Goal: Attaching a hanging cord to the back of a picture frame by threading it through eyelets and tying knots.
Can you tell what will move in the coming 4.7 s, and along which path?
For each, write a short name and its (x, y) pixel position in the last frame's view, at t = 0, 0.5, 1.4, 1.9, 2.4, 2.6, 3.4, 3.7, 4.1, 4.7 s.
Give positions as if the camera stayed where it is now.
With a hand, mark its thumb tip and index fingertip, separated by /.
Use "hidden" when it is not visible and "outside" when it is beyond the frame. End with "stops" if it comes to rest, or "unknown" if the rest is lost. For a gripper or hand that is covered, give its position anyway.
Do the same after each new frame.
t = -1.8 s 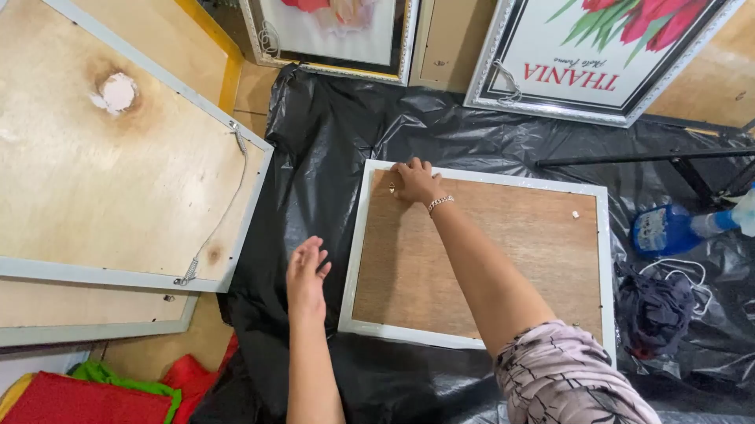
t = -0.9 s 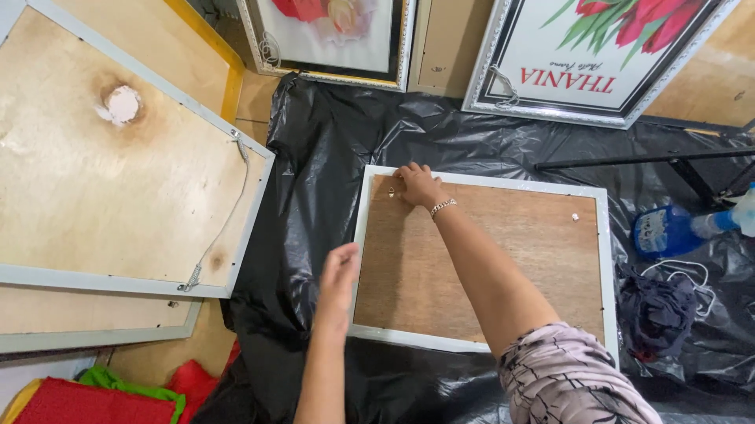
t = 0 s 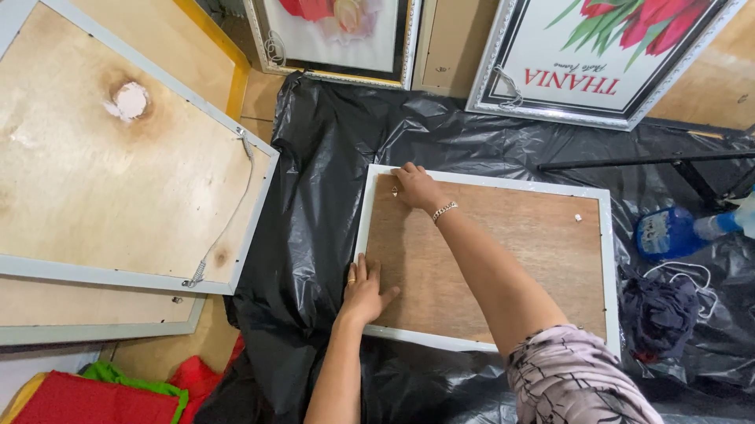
left hand: (396, 289)/(375, 264) (394, 289)/(378, 263) (283, 307)/(273, 289) (303, 312)/(298, 296) (335, 285)/(330, 264) (341, 289)/(336, 267) (378, 259)/(374, 237) (393, 220)/(387, 188) (390, 217)/(387, 180) (376, 192)/(374, 170)
right hand: (400, 194)/(394, 173) (386, 179)/(390, 176) (389, 175)/(403, 170) (393, 177)/(408, 176) (392, 175)/(417, 175) (408, 166)/(413, 169) (415, 170)/(414, 171) (415, 169)/(414, 171) (418, 176)/(420, 173) (412, 182)/(418, 174)

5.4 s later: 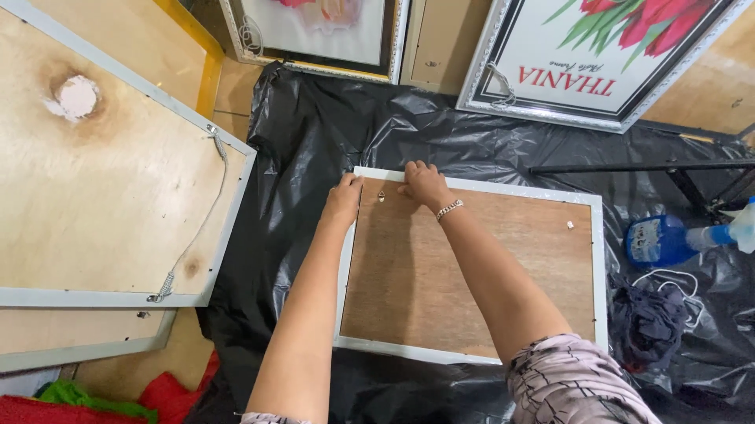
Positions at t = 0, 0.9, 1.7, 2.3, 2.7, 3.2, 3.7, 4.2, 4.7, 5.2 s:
white hanging cord: (679, 284) (679, 284) (679, 284) (679, 284) (679, 284) (679, 284) (679, 284) (669, 271) (745, 297) (670, 337)
left hand: (356, 208)/(361, 181) (362, 204)/(364, 184) (361, 286)/(343, 253) (418, 349)/(428, 303) (416, 347)/(428, 300) (438, 360)/(439, 329) (424, 405)/(422, 375) outside outside (571, 367)/(558, 358)
right hand: (401, 191)/(413, 175) (476, 229)/(479, 220) (561, 306)/(582, 299) (562, 320)/(587, 316) (567, 326)/(584, 313) (699, 350)/(710, 337) outside (680, 292)/(685, 311) outside (652, 288)/(653, 291)

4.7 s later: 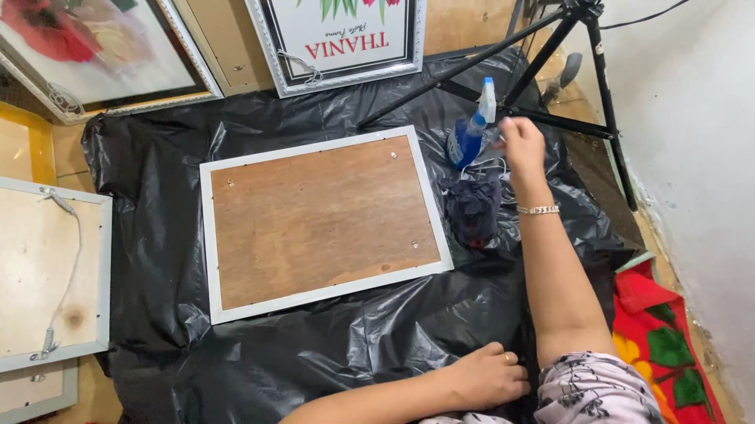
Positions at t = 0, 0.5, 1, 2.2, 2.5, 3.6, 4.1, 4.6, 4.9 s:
white hanging cord: (501, 159) (427, 200) (383, 225) (320, 214) (288, 215) (337, 156) (342, 154) stops
left hand: (516, 389)/(520, 385) (399, 257)/(392, 255) (327, 233)/(328, 237) (351, 213)/(355, 212) (267, 221)/(269, 221) (404, 247)/(400, 236) (404, 247)/(404, 240) stops
right hand: (506, 124)/(500, 128) (400, 169)/(405, 171) (474, 139)/(461, 155) (350, 230)/(341, 183) (398, 202)/(395, 213) (411, 225)/(413, 222) stops

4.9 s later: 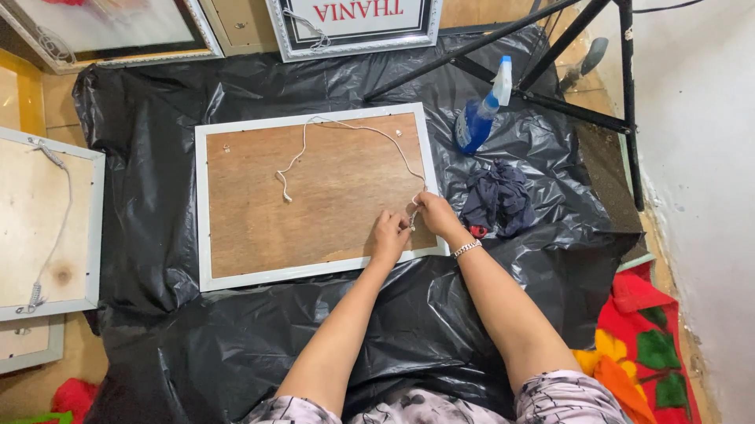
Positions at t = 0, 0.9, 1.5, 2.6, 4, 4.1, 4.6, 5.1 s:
white hanging cord: (354, 126) (355, 126) (354, 127) (350, 155) (350, 163) (348, 162) stops
left hand: (411, 231)/(406, 227) (409, 230)/(404, 229) (409, 230)/(403, 233) (406, 205)/(399, 201) (410, 207)/(408, 199) (407, 209)/(409, 201) (407, 205)/(405, 202) (398, 208)/(395, 204)
right hand: (417, 208)/(414, 204) (416, 215)/(414, 208) (416, 220)/(414, 216) (416, 193)/(414, 191) (410, 193)/(411, 193) (409, 192)/(410, 191) (416, 188)/(413, 184) (412, 209)/(406, 205)

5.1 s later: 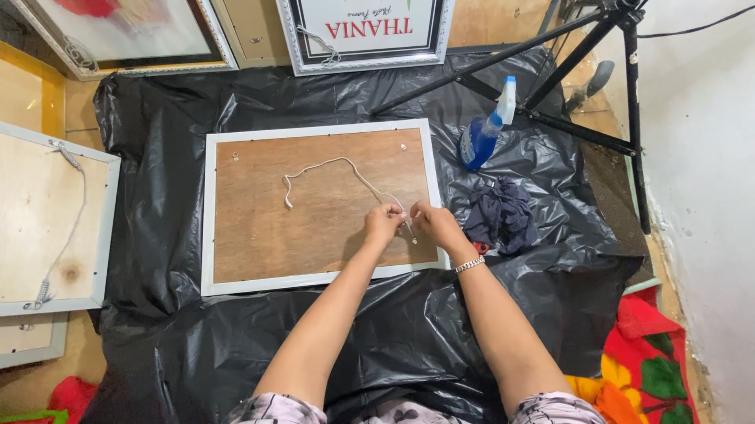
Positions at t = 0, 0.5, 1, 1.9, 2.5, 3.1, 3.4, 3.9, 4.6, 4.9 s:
right hand: (419, 220)/(413, 216) (411, 228)/(408, 225) (411, 225)/(407, 226) (416, 222)/(416, 227) (407, 222)/(412, 208) (408, 216)/(413, 209) (409, 215)/(412, 215) (396, 233)/(404, 224) (411, 216)/(413, 215) (409, 217)/(412, 212)

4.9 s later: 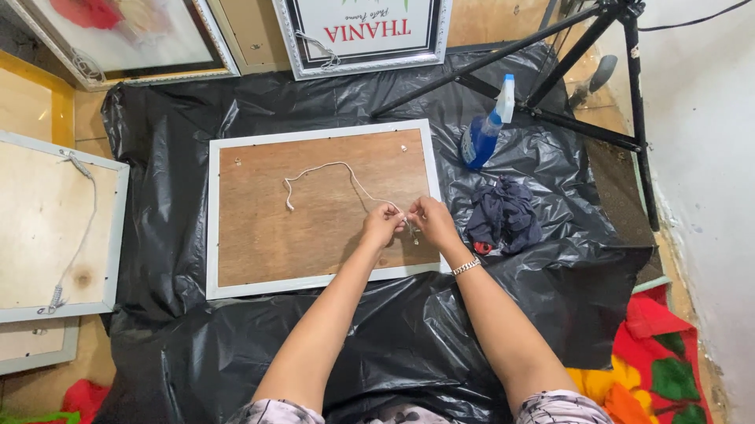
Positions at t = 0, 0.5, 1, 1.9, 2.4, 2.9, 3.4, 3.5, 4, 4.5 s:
right hand: (409, 218)/(412, 212) (409, 226)/(406, 222) (411, 226)/(412, 223) (408, 220)/(410, 217) (405, 224)/(406, 224) (409, 224)/(409, 224) (411, 220)/(408, 216) (409, 222)/(410, 212) (411, 224)/(407, 227) (410, 227)/(411, 225)

